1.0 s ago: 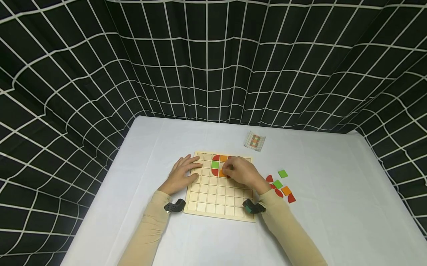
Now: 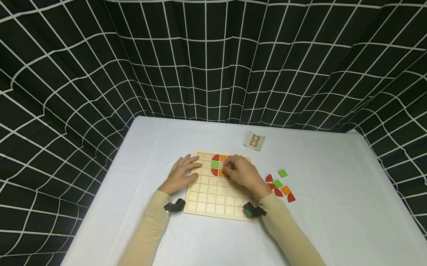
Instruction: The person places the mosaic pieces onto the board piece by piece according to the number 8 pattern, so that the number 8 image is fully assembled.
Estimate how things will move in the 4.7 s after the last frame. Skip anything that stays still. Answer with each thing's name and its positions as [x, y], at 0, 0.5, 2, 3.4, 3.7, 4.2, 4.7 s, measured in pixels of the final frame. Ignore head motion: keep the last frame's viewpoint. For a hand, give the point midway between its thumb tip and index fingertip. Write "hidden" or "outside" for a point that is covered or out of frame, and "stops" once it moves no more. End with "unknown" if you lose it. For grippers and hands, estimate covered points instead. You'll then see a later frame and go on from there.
red quarter-circle tile: [269, 178] [269, 178] [269, 178] [269, 177] [271, 176] [268, 163] [257, 159]
right hand: [227, 169] [241, 162] [274, 169] [273, 178] [274, 177] [274, 163] [262, 159]

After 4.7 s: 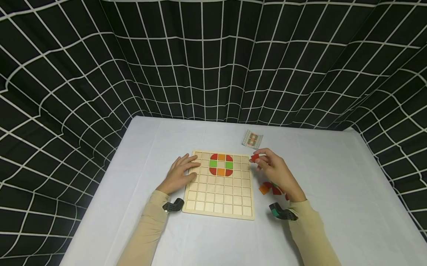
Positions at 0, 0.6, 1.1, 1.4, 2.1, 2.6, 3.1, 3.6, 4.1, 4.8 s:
red quarter-circle tile: [255, 157] [241, 165] [230, 173] [229, 179] stops
orange square tile: [264, 189] [264, 189] [264, 189] [264, 189] [264, 189] [264, 189] [264, 189] [264, 189] [263, 188] [260, 177]
right hand: [260, 158] [245, 166] [237, 173] [234, 178] [233, 181] [240, 170] [259, 160] [266, 170] [263, 183] [263, 177]

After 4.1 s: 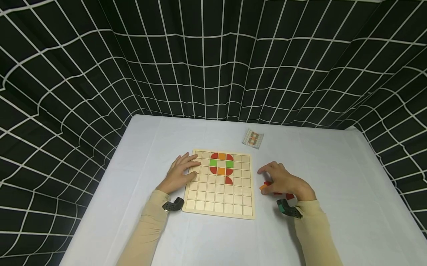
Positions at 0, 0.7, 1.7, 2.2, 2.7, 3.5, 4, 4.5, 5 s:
orange square tile: [264, 188] [261, 176] [254, 164] [240, 158] [226, 165] [221, 175] [220, 179] stops
right hand: [263, 183] [264, 176] [259, 165] [247, 158] [233, 164] [227, 174] [225, 178] [225, 177] [231, 167]

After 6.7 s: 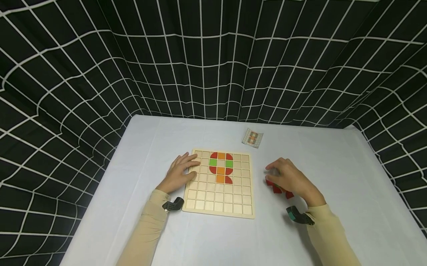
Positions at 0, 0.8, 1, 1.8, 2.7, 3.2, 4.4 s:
red quarter-circle tile: [269, 182] [269, 181] [266, 177] [248, 163] [226, 168] [216, 171] [212, 178]
right hand: [270, 174] [271, 184] [268, 180] [251, 167] [230, 170] [220, 174] [215, 180]

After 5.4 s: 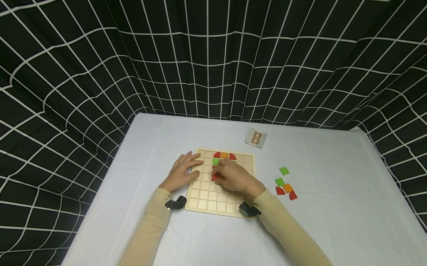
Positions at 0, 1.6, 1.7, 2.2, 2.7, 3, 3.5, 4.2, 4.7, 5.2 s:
green square tile: hidden hidden hidden [284, 170] [285, 171] [285, 172] [285, 165] [265, 162] [253, 162] [241, 169]
right hand: [218, 181] [284, 164] [286, 165] [289, 169] [290, 172] [292, 172] [291, 166] [271, 162] [260, 163] [248, 170]

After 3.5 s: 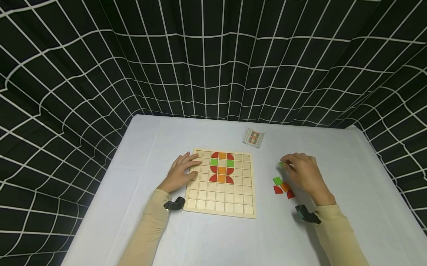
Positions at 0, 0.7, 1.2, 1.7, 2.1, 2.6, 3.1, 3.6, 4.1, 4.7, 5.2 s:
green square tile: [282, 164] [262, 161] [250, 161] [238, 168] [232, 176] [230, 185] stops
right hand: [288, 165] [268, 161] [257, 162] [245, 169] [239, 175] [236, 183] [235, 186] [236, 187] [236, 182] [244, 181] [260, 178]

